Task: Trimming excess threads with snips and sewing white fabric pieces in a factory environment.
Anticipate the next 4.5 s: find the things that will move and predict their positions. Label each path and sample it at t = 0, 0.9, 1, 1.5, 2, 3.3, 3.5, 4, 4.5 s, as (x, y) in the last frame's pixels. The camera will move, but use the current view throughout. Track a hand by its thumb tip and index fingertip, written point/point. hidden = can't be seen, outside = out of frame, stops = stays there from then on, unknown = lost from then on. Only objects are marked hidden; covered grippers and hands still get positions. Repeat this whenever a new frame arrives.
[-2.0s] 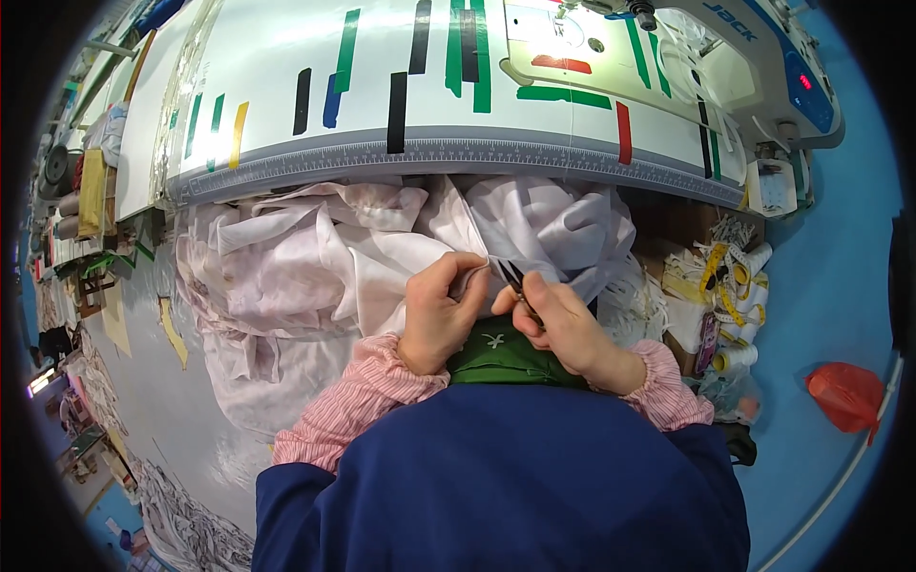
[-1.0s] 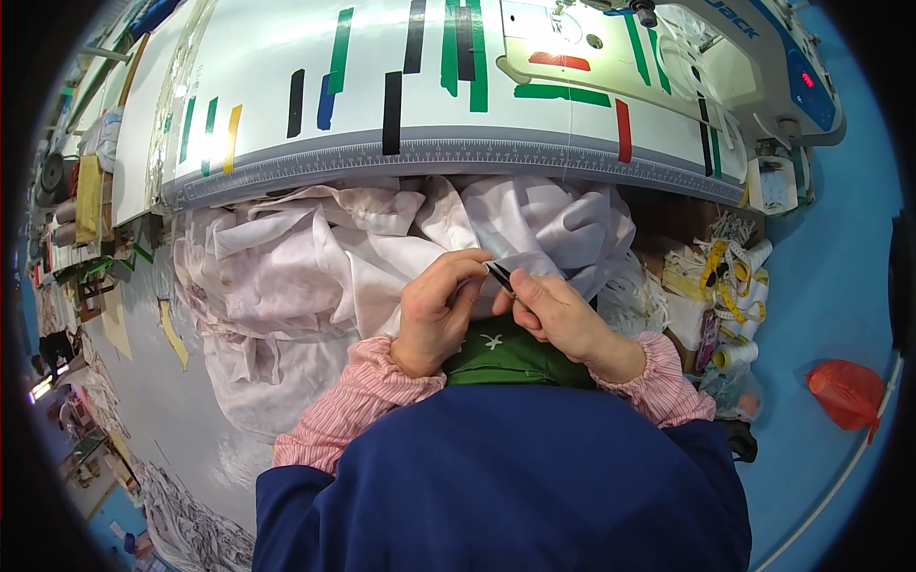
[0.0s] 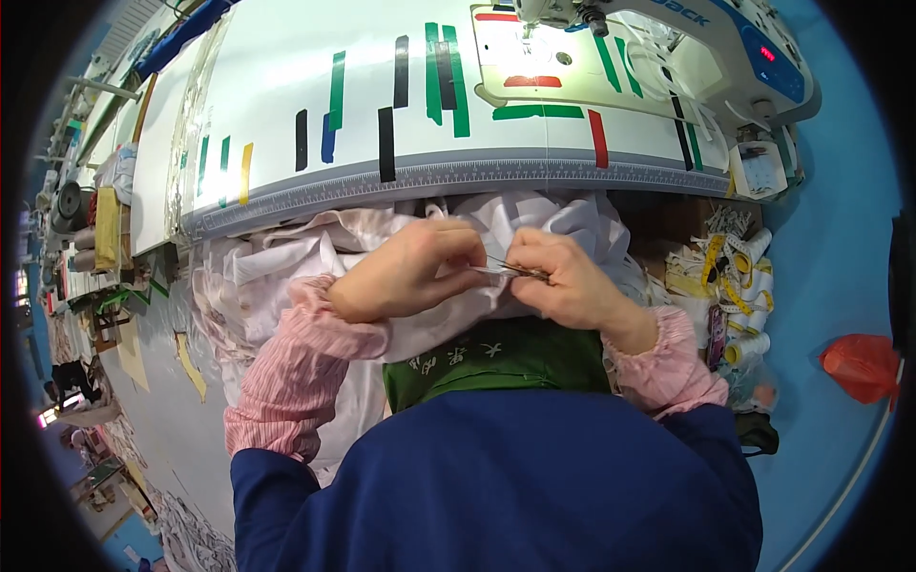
black thread snips: (524, 270) (498, 285) (499, 284) (502, 282) (494, 270) (509, 280) (534, 235) (535, 234) (510, 269)
left hand: (482, 281)/(478, 267) (470, 262)/(480, 255) (469, 262)/(480, 255) (472, 260)/(484, 254) (476, 266)/(486, 259) (477, 286)/(479, 289) (478, 283)/(480, 281) (487, 266)/(485, 282) (489, 266)/(481, 284)
right hand: (525, 284)/(520, 280) (516, 259)/(488, 310) unknown

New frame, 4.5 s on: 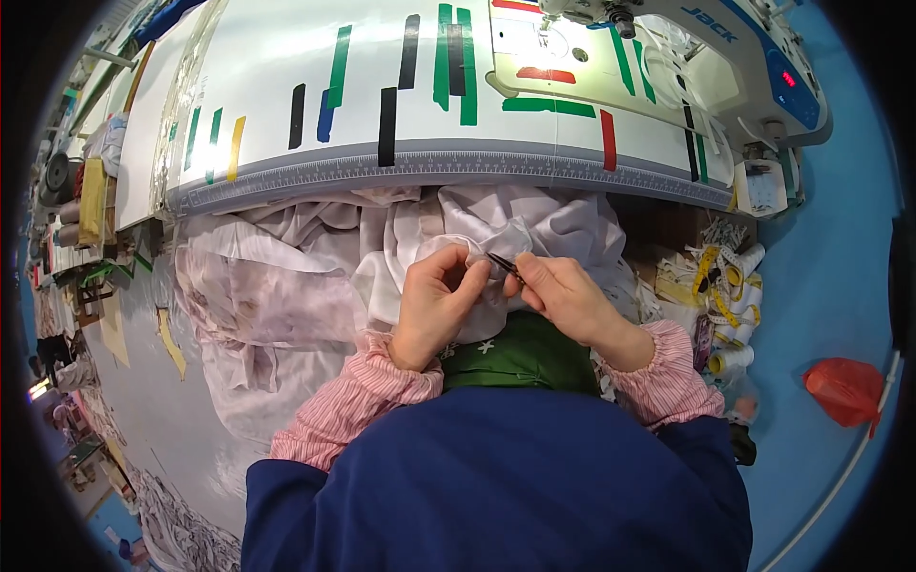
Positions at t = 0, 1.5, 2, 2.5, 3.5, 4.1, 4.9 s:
black thread snips: (508, 267) (506, 250) (533, 225) (507, 273) hidden (542, 222) (503, 254)
left hand: (487, 263)/(476, 280) (477, 275)/(470, 277) (477, 258)/(477, 260) (483, 254)/(479, 262) (484, 259)/(475, 266) (481, 259)/(476, 264) (480, 255)/(479, 255)
right hand: (524, 256)/(514, 297) (498, 256)/(511, 242) (504, 232)/(499, 246) (539, 256)/(517, 284) (502, 254)/(508, 280) (506, 237)/(506, 244) (521, 248)/(517, 288)

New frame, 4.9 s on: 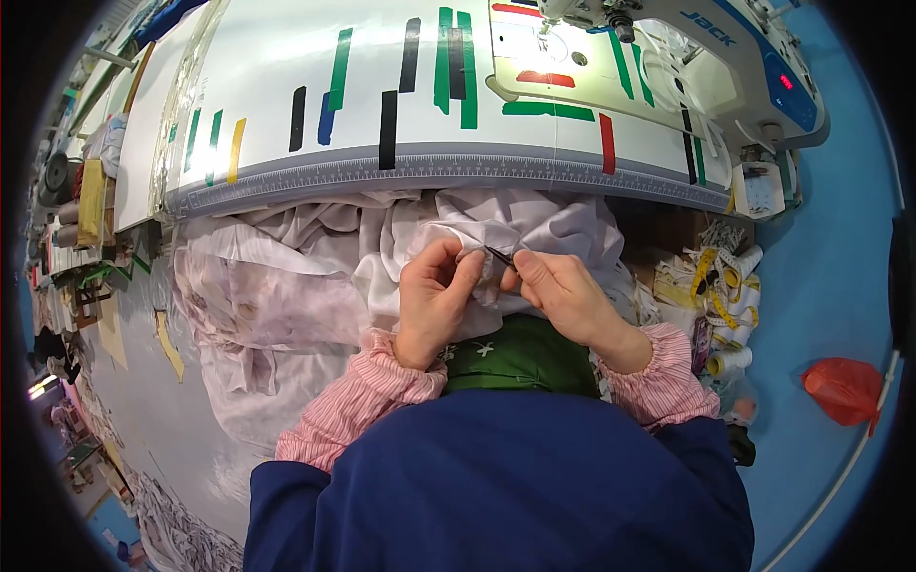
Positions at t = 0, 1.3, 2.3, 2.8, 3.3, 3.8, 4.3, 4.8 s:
black thread snips: (502, 257) (538, 218) (504, 258) (503, 259) (500, 255) (497, 250) (520, 255) (519, 287)
left hand: (480, 258)/(479, 258) (475, 257)/(478, 255) (480, 249)/(489, 249) (481, 250)/(490, 247) (482, 249)/(489, 246) (484, 252)/(492, 249) (474, 264)/(475, 261) (483, 285)/(494, 279)
right hand: (521, 251)/(516, 290) (515, 221)/(514, 239) (522, 250)/(511, 287) (520, 253)/(512, 289) unknown

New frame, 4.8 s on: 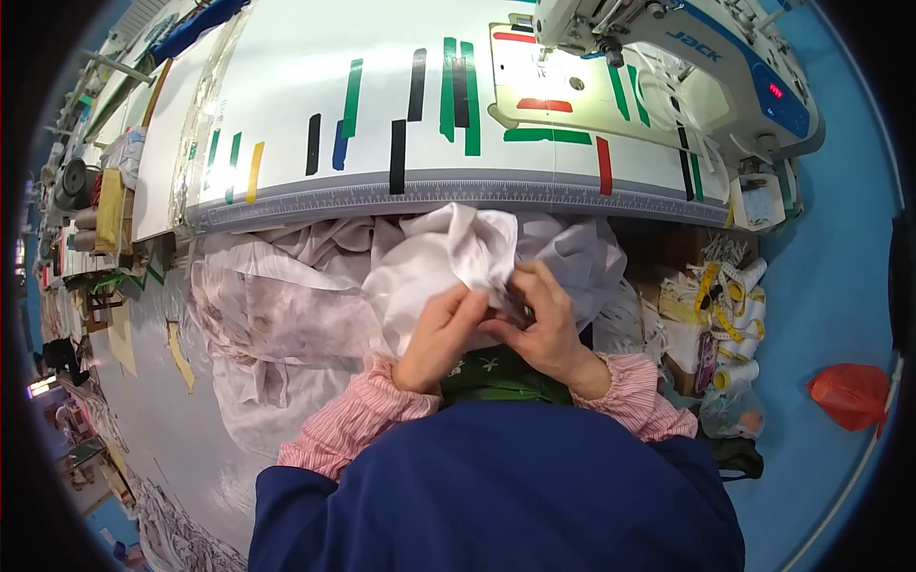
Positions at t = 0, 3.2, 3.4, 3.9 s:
black thread snips: (521, 305) (95, 399) (88, 383) (129, 393)
pale satin fabric piece: (415, 275) (263, 395) (254, 394) (228, 445)
left hand: (487, 302)/(498, 297) (132, 435)/(104, 395) (134, 431)/(130, 421) (129, 512)/(125, 504)
right hand: (498, 311)/(507, 291) (116, 427)/(115, 421) (108, 413)/(103, 404) (141, 413)/(136, 402)

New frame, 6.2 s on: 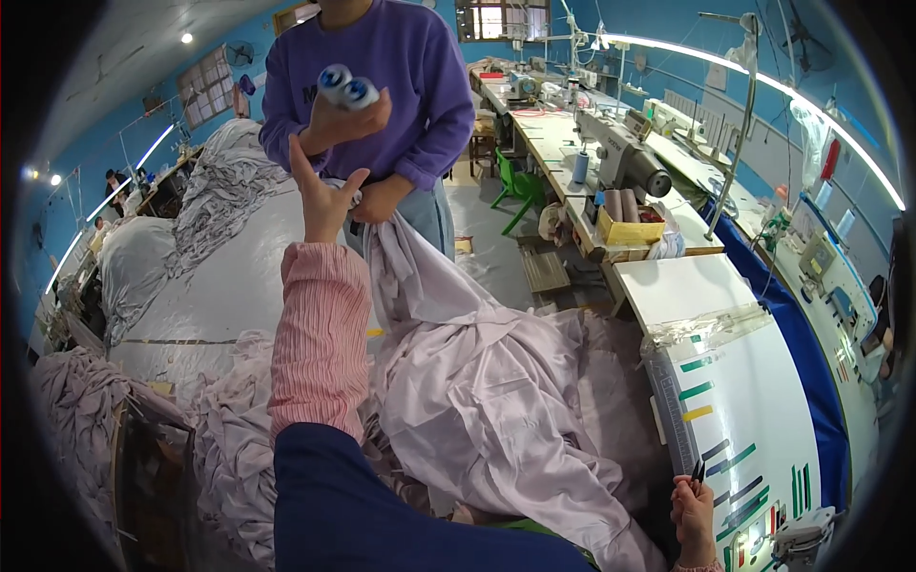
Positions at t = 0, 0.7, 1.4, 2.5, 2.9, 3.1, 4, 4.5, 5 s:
black thread snips: (697, 476) (686, 505) (686, 511) outside outside outside hidden hidden hidden
pale satin fabric piece: (479, 386) (479, 386) (479, 386) (499, 416) (488, 390) (496, 394) (498, 276) (497, 196) (497, 196)
left hand: (364, 170)/(292, 138) (382, 143)/(325, 106) (404, 217)/(363, 184) (505, 501)/(533, 485) (398, 339)/(395, 334) (399, 289)/(401, 282) (695, 521)/(714, 524) (629, 539)/(646, 541) (553, 501)/(562, 496)
right hand: (682, 481)/(679, 481) (669, 507)/(664, 503) (668, 513)/(664, 508) outside stops

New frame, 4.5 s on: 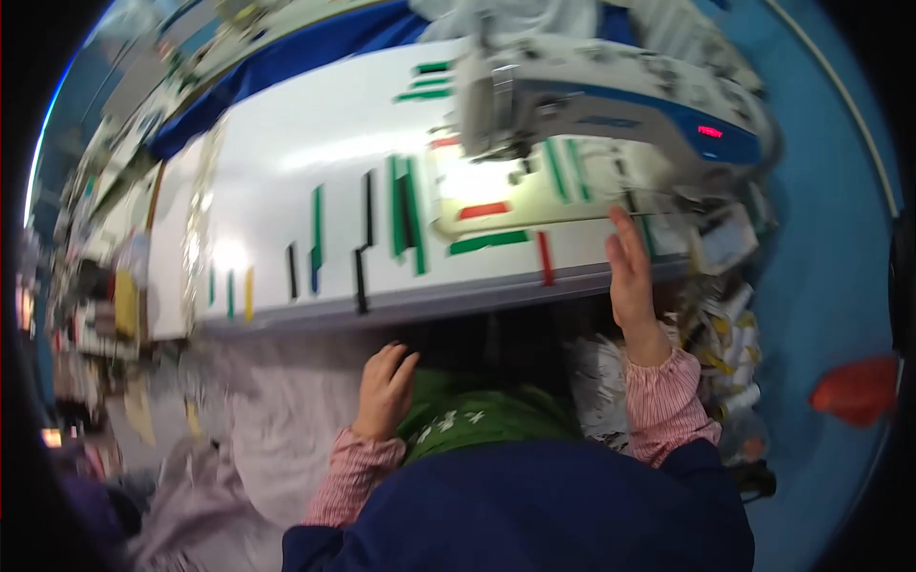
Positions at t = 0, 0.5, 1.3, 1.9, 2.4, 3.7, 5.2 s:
pale fabric piece with pink patterned hem: (293, 415) (293, 415) (293, 406) (220, 420) (247, 426) (238, 459) (232, 458)
left hand: (405, 376)/(412, 357) (369, 425)/(366, 413) (253, 349)/(242, 346) (285, 376)/(281, 372) (310, 326)/(307, 320) (307, 425)/(302, 422) (115, 406)/(111, 396)
right hand: (623, 232)/(633, 202) (589, 175)/(601, 147) (340, 323)/(307, 293) (330, 324)/(304, 285) (326, 320)/(299, 285) (378, 409)/(369, 406) (328, 433)/(313, 421)

